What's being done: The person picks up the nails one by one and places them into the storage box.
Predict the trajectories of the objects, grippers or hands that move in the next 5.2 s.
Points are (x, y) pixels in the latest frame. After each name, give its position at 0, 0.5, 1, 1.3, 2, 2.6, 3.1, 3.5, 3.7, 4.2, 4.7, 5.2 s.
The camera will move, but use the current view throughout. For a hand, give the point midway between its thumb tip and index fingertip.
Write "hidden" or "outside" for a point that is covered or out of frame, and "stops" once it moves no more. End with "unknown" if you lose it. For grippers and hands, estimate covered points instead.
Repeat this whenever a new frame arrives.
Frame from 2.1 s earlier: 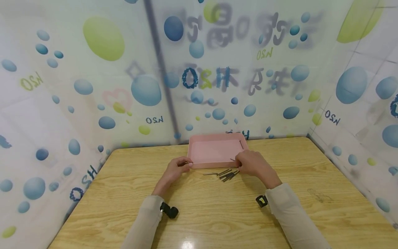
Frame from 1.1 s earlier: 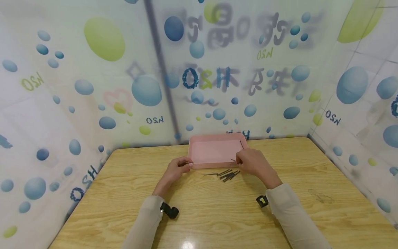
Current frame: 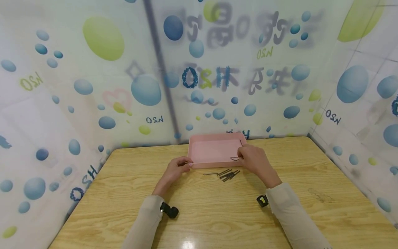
right hand: (236, 158) (237, 157) (237, 156) (237, 156) (237, 155) (234, 158) (232, 171) (234, 173) (234, 172) (235, 173) (237, 174) (238, 174)

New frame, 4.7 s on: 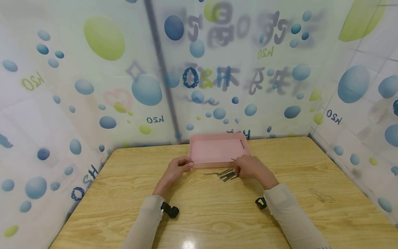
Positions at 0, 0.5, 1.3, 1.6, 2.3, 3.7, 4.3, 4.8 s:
thin dark nail: (234, 178) (235, 178) (236, 177) (236, 175) (235, 172) (234, 168) (234, 166) (234, 164)
right hand: (237, 174) (239, 174) (238, 174) (237, 173) (237, 172) (239, 168) stops

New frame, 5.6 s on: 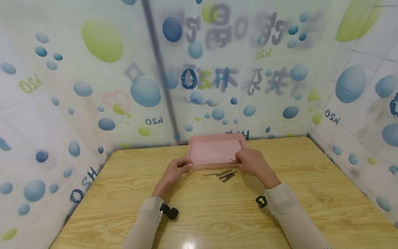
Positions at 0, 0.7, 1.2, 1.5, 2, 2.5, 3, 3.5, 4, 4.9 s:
right hand: (235, 164) (234, 162) (235, 158) (236, 157) (236, 156) (232, 160) (229, 172) (228, 175) stops

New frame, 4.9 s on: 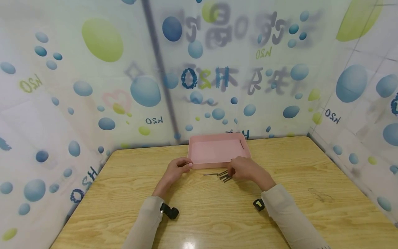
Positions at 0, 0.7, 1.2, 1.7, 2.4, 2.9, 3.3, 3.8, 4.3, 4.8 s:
thin dark nail: (228, 180) (230, 182) (231, 182) (230, 182) (230, 180) (230, 177) (229, 174) (228, 171) (228, 167) (228, 164)
right hand: (229, 177) (231, 178) (233, 178) (233, 178) (234, 178) (234, 176) (234, 174) (232, 170) (233, 168) (232, 165)

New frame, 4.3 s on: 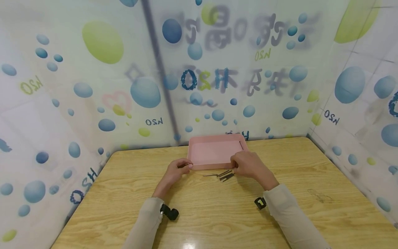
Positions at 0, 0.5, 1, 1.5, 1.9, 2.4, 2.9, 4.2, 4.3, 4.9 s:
thin dark nail: (228, 168) (228, 164) (230, 160) (232, 158) (233, 156) (233, 156) (226, 162) stops
right hand: (233, 169) (232, 166) (232, 163) (234, 160) (236, 158) (236, 157) (235, 156) (227, 168) (227, 170) (227, 175)

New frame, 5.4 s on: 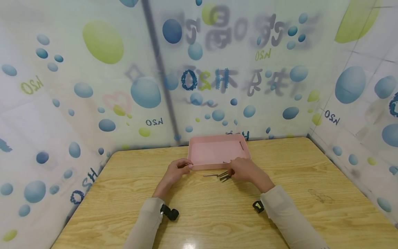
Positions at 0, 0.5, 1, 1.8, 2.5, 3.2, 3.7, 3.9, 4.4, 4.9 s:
thin dark nail: (226, 180) (227, 180) (227, 180) (229, 180) (229, 180) (227, 174) (228, 169) (229, 166) (230, 161) (231, 157)
right hand: (228, 176) (230, 177) (232, 177) (233, 177) (232, 178) (234, 173) (234, 169) (234, 168) (232, 163) (234, 158)

